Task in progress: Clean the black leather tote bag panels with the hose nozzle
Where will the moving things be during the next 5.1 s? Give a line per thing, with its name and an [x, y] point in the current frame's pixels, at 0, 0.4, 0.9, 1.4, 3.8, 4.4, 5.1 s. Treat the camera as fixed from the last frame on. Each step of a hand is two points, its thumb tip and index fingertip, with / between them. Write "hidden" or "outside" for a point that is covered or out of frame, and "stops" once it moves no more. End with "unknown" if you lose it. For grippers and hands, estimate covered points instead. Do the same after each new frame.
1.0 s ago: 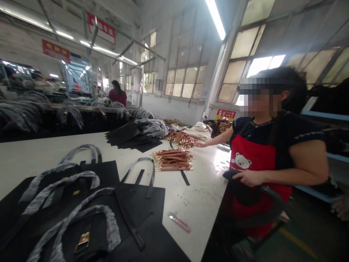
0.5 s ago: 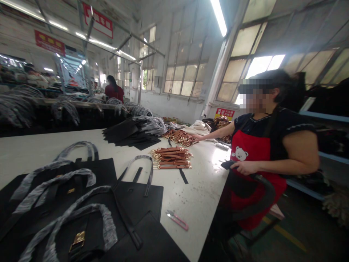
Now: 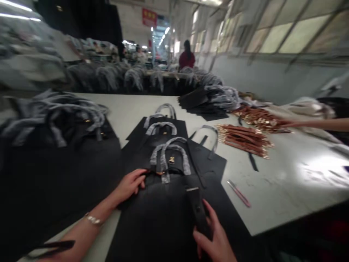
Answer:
black hose nozzle: [200, 215] [184, 224] [150, 218] [144, 210] hidden hidden [135, 220]
black tote panel with buckle strap: [169, 222] [165, 237] [173, 227] [171, 229] [162, 186] [163, 224] [165, 225]
left hand: [146, 177]/[148, 173] [145, 209]/[146, 210] [149, 260]/[145, 260] [152, 259]/[148, 256] [119, 192]/[123, 194] [125, 200]/[126, 198] [117, 228]/[128, 197]
right hand: [191, 232]/[201, 203] [175, 237]/[186, 208] [136, 207]/[143, 210] [126, 204]/[137, 197] unknown

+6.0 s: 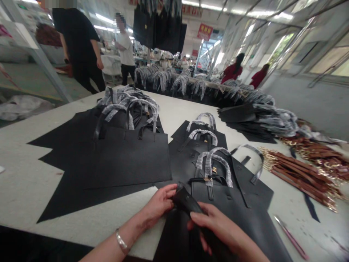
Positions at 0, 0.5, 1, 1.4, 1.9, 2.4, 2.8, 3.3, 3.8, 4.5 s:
black hose nozzle: [194, 212] [209, 197] [236, 233] [240, 229] [257, 236] [267, 248] [265, 237] [262, 236] [261, 234] [257, 240]
black tote panel with buckle strap: [204, 233] [205, 228] [212, 223] [217, 226] [224, 244] [226, 250] [223, 249] [218, 242] [218, 238] [216, 237]
left hand: [176, 208]/[181, 186] [175, 204]/[182, 186] [211, 180]/[214, 175] [218, 182]/[217, 188] [229, 205]/[228, 208] [243, 228]/[236, 217] [237, 230]/[236, 219] [218, 202]/[219, 196] [214, 189]/[208, 189] [214, 188]/[209, 193]
right hand: [191, 212]/[189, 214] [201, 192]/[200, 194] [239, 243]/[231, 225] [240, 236]/[239, 223] [259, 233]/[245, 224] [280, 261]/[264, 242] [272, 248]/[259, 231] [266, 242]/[259, 225] [264, 240]/[258, 226] [264, 254]/[252, 229]

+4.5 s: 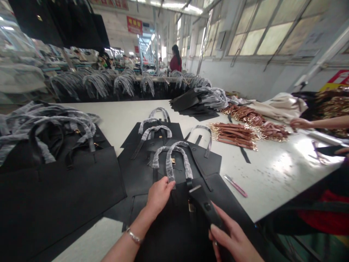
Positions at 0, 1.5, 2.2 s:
black hose nozzle: [207, 211] [262, 246] [253, 224]
black tote panel with buckle strap: [180, 229] [173, 216] [168, 211]
left hand: [172, 181]/[168, 189] [147, 171]/[142, 176] [208, 212]/[213, 196]
right hand: [209, 222]/[206, 202] [256, 230]/[248, 228] [244, 205]/[239, 208]

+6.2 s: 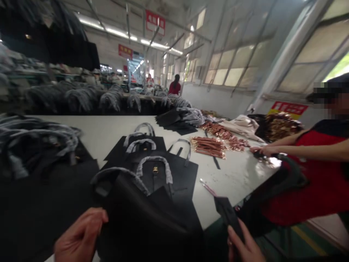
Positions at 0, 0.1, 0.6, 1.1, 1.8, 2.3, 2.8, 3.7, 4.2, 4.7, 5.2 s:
black hose nozzle: [229, 218] [224, 219] [174, 224] [161, 219] [140, 222] [132, 212] [96, 237] [159, 191] [172, 195] [183, 199] [188, 209]
black tote panel with buckle strap: [145, 229] [142, 242] outside outside [132, 261] [140, 259] [143, 256] [137, 244] [124, 234] outside outside
left hand: [90, 233]/[92, 240] [87, 249]/outside [142, 249]/[147, 233] [142, 250]/[149, 230] [146, 255]/[151, 239] outside/[148, 240] outside/[155, 245] [130, 235]/[132, 220] [109, 215]/[105, 208] [16, 153]/outside [169, 225]/[170, 212]
right hand: [228, 227]/[229, 218] [224, 228]/[224, 218] [171, 229]/[172, 214] [154, 219]/[153, 214] [130, 228]/[130, 218] [121, 218]/[127, 204] [81, 241]/[88, 224] [153, 198]/[162, 185] unknown

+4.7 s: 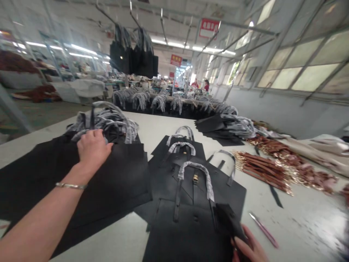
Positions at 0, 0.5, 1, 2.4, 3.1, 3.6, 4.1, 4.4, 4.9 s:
black hose nozzle: [230, 226] [240, 244] [253, 244] [211, 235] [185, 214] [171, 203] [177, 191] [242, 221] outside
black tote panel with buckle strap: [87, 193] [120, 202] stops
black tote panel with wrapped handle: [188, 237] [188, 237] [188, 237] [188, 237] [188, 237] [188, 237] [188, 237] [188, 250] [187, 244]
left hand: [113, 137]/[104, 132] [209, 247]/[211, 232] [209, 260]/[211, 244] unknown
right hand: [234, 233]/[233, 223] [240, 245]/[234, 232] [243, 230]/[242, 234] [206, 231]/[201, 222] [181, 217]/[177, 212] [163, 201]/[163, 194] [167, 190]/[172, 178] [238, 222]/[239, 206] outside

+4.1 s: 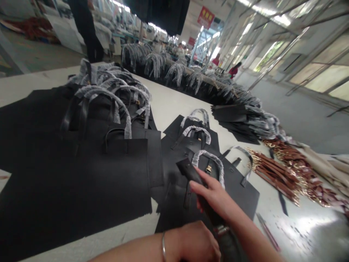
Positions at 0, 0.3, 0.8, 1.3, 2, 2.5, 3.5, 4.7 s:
black hose nozzle: [199, 186] [276, 239] outside outside outside outside outside [231, 242]
black tote panel with wrapped handle: [199, 222] [199, 243] [194, 232] [195, 214] [191, 210] [191, 210] hidden [190, 229]
left hand: outside/[211, 260] outside/[232, 247] [220, 225]/[223, 207] [229, 234]/[236, 231] [254, 252]/[252, 256] [237, 237]/[242, 232] unknown
right hand: [191, 184]/[191, 168] [278, 243]/[267, 218] outside outside outside outside outside [236, 256]/[229, 232]

